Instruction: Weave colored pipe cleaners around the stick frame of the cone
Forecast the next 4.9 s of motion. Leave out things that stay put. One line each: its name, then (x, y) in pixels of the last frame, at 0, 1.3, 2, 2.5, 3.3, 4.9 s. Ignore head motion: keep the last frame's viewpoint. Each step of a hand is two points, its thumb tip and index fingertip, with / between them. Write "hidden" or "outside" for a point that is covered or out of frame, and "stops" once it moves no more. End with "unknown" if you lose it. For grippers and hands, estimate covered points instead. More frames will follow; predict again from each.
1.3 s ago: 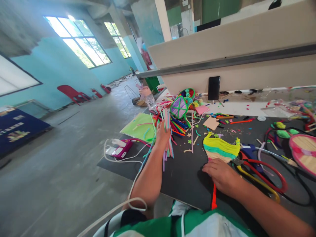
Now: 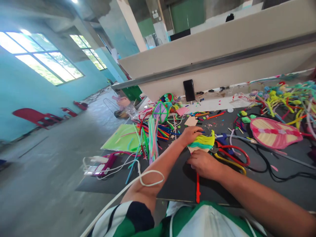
striped woven pipe cleaner cone with orange handle: (200, 147) (200, 147) (200, 147) (200, 147) (200, 147) (202, 155)
light green pipe cleaner: hidden hidden hidden hidden (221, 131) (216, 126)
left hand: (201, 132)/(203, 129) (179, 133)/(182, 131) (150, 132)/(149, 135) unknown
right hand: (192, 164)/(188, 165) (193, 164)/(186, 165) (192, 164)/(186, 166) (192, 163)/(187, 165) (214, 130)/(209, 130) (230, 123)/(223, 125)

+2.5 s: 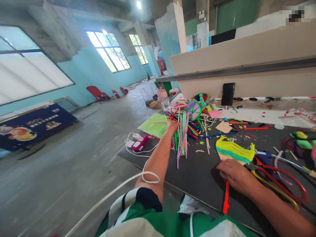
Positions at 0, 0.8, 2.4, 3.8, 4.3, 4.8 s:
striped woven pipe cleaner cone with orange handle: (233, 157) (233, 157) (231, 164) (228, 156) (230, 157) (229, 159)
light green pipe cleaner: hidden (272, 146) (262, 140) (261, 147) (260, 148) (261, 150)
right hand: (222, 170)/(215, 169) (264, 143)/(254, 141) (281, 141)/(272, 140) (253, 143)/(250, 140) (250, 144)/(248, 140) (248, 145)/(246, 141)

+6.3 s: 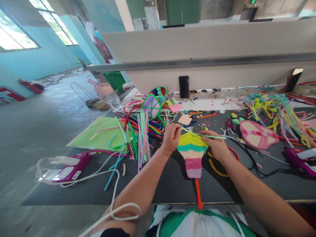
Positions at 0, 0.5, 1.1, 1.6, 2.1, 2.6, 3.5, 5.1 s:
striped woven pipe cleaner cone with orange handle: (193, 154) (192, 155) (195, 154) (195, 154) (195, 156) (196, 157) (196, 155) (198, 161)
light green pipe cleaner: (200, 135) (196, 136) (193, 133) (193, 134) (197, 138) (196, 138) (200, 136) hidden
left hand: (180, 130)/(182, 129) (179, 127)/(181, 125) (174, 132)/(179, 120) (177, 131)/(179, 120) (192, 136)/(193, 137) (197, 141)/(195, 148) (189, 139)/(183, 143) (194, 145)/(195, 138)
right hand: (202, 138)/(200, 134) (201, 138)/(199, 136) (204, 134)/(202, 132) (216, 127)/(211, 124) (203, 135)/(202, 136) (198, 139)/(194, 137) (209, 131)/(208, 132) unknown

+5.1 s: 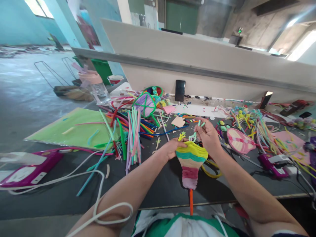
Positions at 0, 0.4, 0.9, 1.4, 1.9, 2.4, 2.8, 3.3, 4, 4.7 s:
striped woven pipe cleaner cone with orange handle: (191, 163) (190, 161) (190, 158) (187, 156) (188, 156) (188, 159) (187, 158) (187, 159) stops
light green pipe cleaner: hidden (196, 134) (198, 132) (192, 131) (189, 132) (187, 134) (188, 133) (190, 131) stops
left hand: (188, 146)/(188, 141) (185, 146)/(187, 140) (186, 143)/(185, 137) (183, 141)/(182, 135) (185, 142)/(184, 136) (185, 138)/(184, 134) (186, 135)/(185, 137) (187, 135)/(191, 135) (183, 140)/(182, 141) (181, 140)/(181, 142)

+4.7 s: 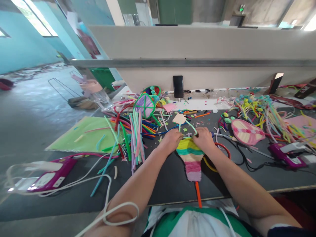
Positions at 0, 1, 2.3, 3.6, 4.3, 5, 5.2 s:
light green pipe cleaner: (191, 126) (196, 126) (185, 130) (191, 124) (190, 127) stops
right hand: (195, 136)/(194, 135) (197, 135)/(195, 135) (194, 140)/(189, 137) (193, 135)/(193, 132) (193, 135)/(192, 133) (192, 134)/(196, 124) (192, 134)/(193, 129)

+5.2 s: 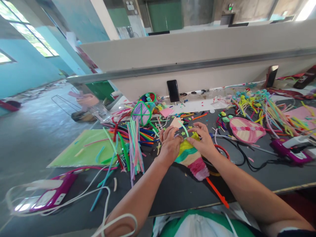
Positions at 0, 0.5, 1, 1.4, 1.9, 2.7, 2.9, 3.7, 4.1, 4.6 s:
light green pipe cleaner: (186, 132) (188, 131) (194, 131) (197, 131) (195, 131) (194, 132) (194, 132) (185, 138) stops
right hand: (188, 138)/(189, 133) (191, 138)/(189, 136) (192, 135)/(193, 137) (195, 134)/(196, 136) (193, 134)/(195, 136) (192, 134)/(195, 134) (193, 133)/(196, 133) (194, 132)/(199, 127) (191, 134)/(190, 131) (190, 136)/(188, 133)

